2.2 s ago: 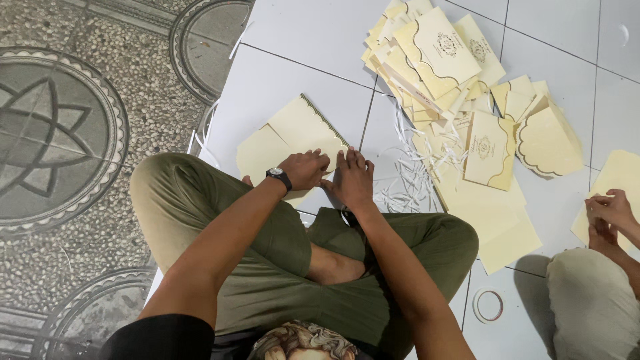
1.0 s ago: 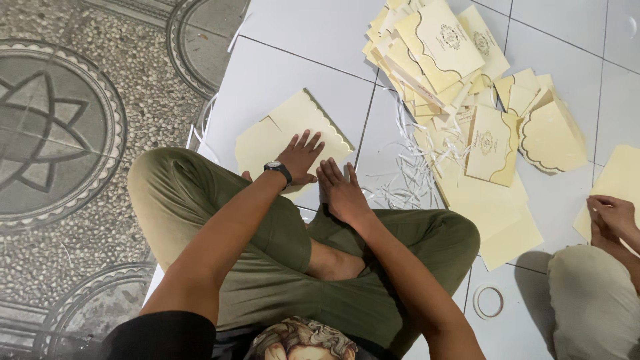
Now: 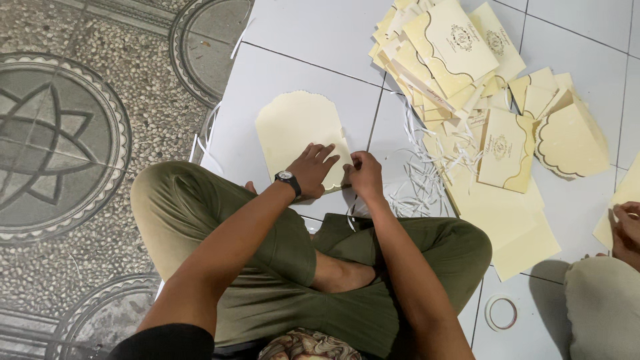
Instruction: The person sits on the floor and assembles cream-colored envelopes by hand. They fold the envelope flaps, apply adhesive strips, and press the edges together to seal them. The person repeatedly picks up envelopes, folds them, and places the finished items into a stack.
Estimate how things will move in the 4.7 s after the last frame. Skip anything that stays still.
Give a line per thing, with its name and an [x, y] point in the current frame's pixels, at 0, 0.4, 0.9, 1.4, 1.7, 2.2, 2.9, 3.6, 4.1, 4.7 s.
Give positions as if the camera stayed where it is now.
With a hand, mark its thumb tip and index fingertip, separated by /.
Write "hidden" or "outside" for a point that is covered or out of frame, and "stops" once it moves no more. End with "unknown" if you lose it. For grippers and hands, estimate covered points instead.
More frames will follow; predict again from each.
left hand: [319, 188]/[336, 157] [329, 185]/[336, 157] [329, 187]/[337, 158] [328, 187]/[337, 159] [330, 187]/[336, 158] [332, 151]/[332, 148] [333, 150]/[334, 151] [336, 150]/[335, 148] [334, 148]/[335, 148] [331, 144]/[331, 144]
right hand: [344, 167]/[351, 158] [345, 151]/[346, 145] [338, 146]/[338, 134] [338, 146]/[335, 136] [343, 145]/[343, 133] [344, 150]/[344, 133] [333, 157]/[337, 134] [339, 156]/[352, 120] [338, 154]/[356, 118] [339, 153]/[359, 128]

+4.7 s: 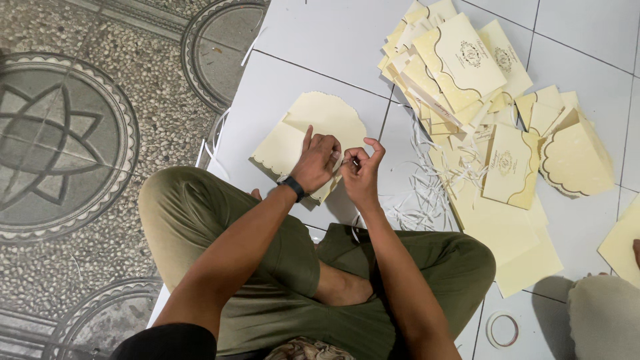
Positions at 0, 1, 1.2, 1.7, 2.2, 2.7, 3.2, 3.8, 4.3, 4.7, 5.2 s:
cream scalloped envelope: [309, 147] [342, 140] [366, 168] [366, 169] [385, 174] [376, 182] [373, 179] [352, 179] [348, 179] [347, 176] [376, 170]
white tape backing strip: hidden hidden hidden hidden hidden hidden hidden hidden hidden [344, 151] [301, 126]
left hand: [338, 154]/[338, 154] [343, 144]/[342, 142] [343, 150]/[344, 148] [343, 150]/[345, 148] [339, 154]/[338, 156] [336, 157]/[337, 158] [334, 152]/[338, 145] [341, 149]/[339, 150] [341, 148]/[336, 151] [336, 147]/[335, 147] [281, 113]/[281, 119]
right hand: [346, 164]/[367, 139] [353, 149]/[362, 129] [353, 147]/[356, 132] [352, 152]/[362, 131] [347, 156]/[355, 144] [345, 158]/[356, 147] [351, 153]/[366, 143] [349, 153]/[364, 143] [348, 156]/[357, 144] [351, 153]/[367, 141] [387, 149]/[404, 138]

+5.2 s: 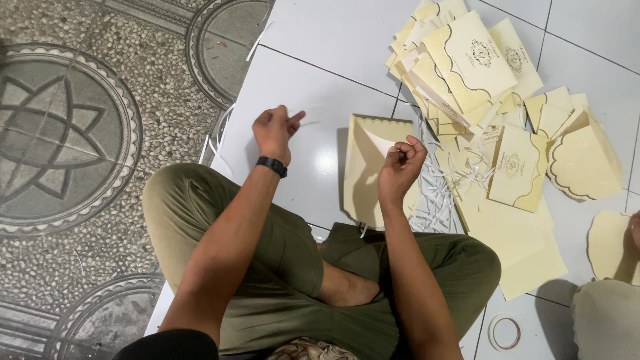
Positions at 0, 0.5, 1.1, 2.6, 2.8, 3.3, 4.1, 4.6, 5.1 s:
cream scalloped envelope: [382, 170] [359, 164] [364, 137] [353, 131] [353, 130] [351, 128] [358, 138] [347, 146] [359, 174]
white tape backing strip: [307, 124] [266, 123] stops
left hand: [287, 110]/[286, 117] [296, 127]/[314, 107] [307, 164]/[314, 149] [331, 188]/[334, 127] [331, 187]/[337, 129] [330, 187]/[342, 126] [328, 158]/[314, 120] [316, 151]/[317, 143] [318, 156]/[326, 142]
right hand: [394, 149]/[411, 138] [347, 168]/[332, 163] [361, 162]/[355, 152] [348, 174]/[376, 153] [355, 175]/[374, 155] [347, 167]/[374, 153] [375, 167]/[390, 159] [383, 165]/[389, 159] [404, 179]/[405, 166]

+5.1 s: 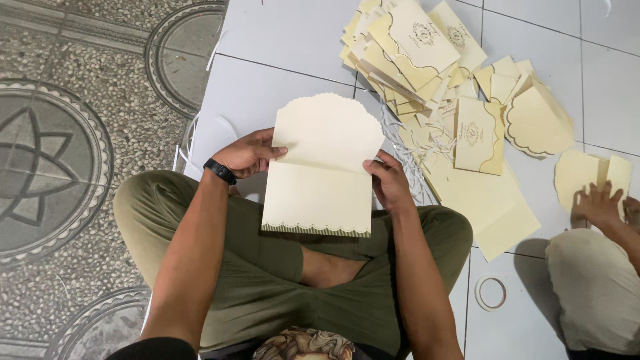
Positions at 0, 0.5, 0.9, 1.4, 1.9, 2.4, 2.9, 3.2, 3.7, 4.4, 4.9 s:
cream scalloped envelope: [322, 165] [323, 193] [327, 174] [344, 196] [320, 152] [425, 65] [432, 62] stops
unfolded cream envelope sheet: [481, 193] [481, 193] [481, 193] [481, 193] [481, 193] [481, 193] [481, 193] [475, 196] [579, 172] [421, 123] [315, 125]
left hand: [278, 152]/[285, 139] [279, 155]/[289, 142] [307, 157]/[316, 148] [300, 218]/[313, 211] [326, 221]/[344, 204] [312, 210]/[326, 197] [315, 210]/[322, 187] [314, 209]/[321, 184] [309, 210]/[317, 190] [328, 183]/[340, 163] [277, 133]/[277, 132]
right hand: [364, 163]/[364, 151] [383, 167]/[366, 165] [343, 168]/[351, 142] [388, 197]/[387, 194] [416, 202]/[391, 187] [450, 82]/[466, 77] [475, 204]/[516, 223] [464, 216]/[487, 226] outside [473, 202]/[491, 201] [359, 190]/[370, 185]

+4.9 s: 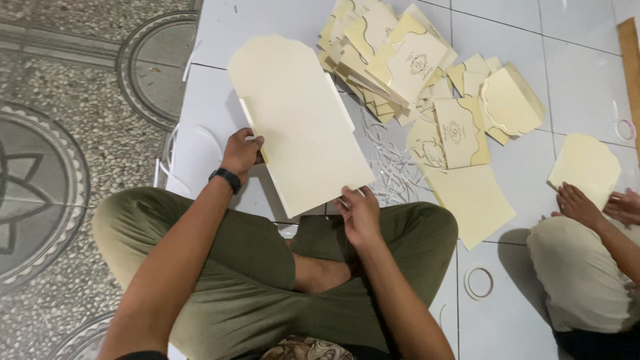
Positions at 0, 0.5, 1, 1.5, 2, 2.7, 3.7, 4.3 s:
unfolded cream envelope sheet: [300, 127] [279, 134] [281, 128] [274, 124] [275, 132] [266, 125] [300, 151] [339, 231]
left hand: [262, 136]/[262, 135] [259, 151]/[256, 148] [275, 147]/[268, 148] [283, 162]/[275, 154] [282, 168]/[273, 156] [272, 159]/[263, 151] [291, 106]/[298, 90] [357, 147]/[345, 162]
right hand: [347, 189]/[357, 183] [346, 175]/[352, 162] [285, 174]/[291, 151] [289, 175]/[292, 150] [292, 183]/[291, 152] [345, 156]/[347, 154] [366, 147]/[371, 139] [433, 155]/[443, 141]

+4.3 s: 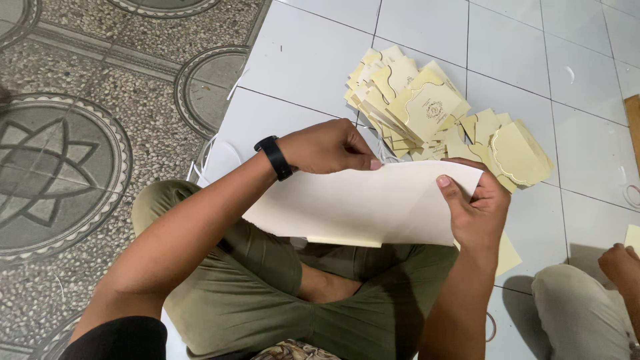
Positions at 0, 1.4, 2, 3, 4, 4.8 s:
unfolded cream envelope sheet: [360, 202] [418, 183] [403, 202] [408, 196] [310, 288] [311, 288]
left hand: [375, 162]/[363, 175] [396, 190]/[384, 198] [390, 188]/[383, 196] [392, 198]/[389, 199] [368, 223]/[371, 233] [363, 228]/[357, 239]
right hand: [440, 178]/[449, 166] [432, 189]/[421, 189] [416, 184]/[416, 183] [420, 190]/[416, 190] [387, 216]/[391, 224] [381, 230]/[387, 227]

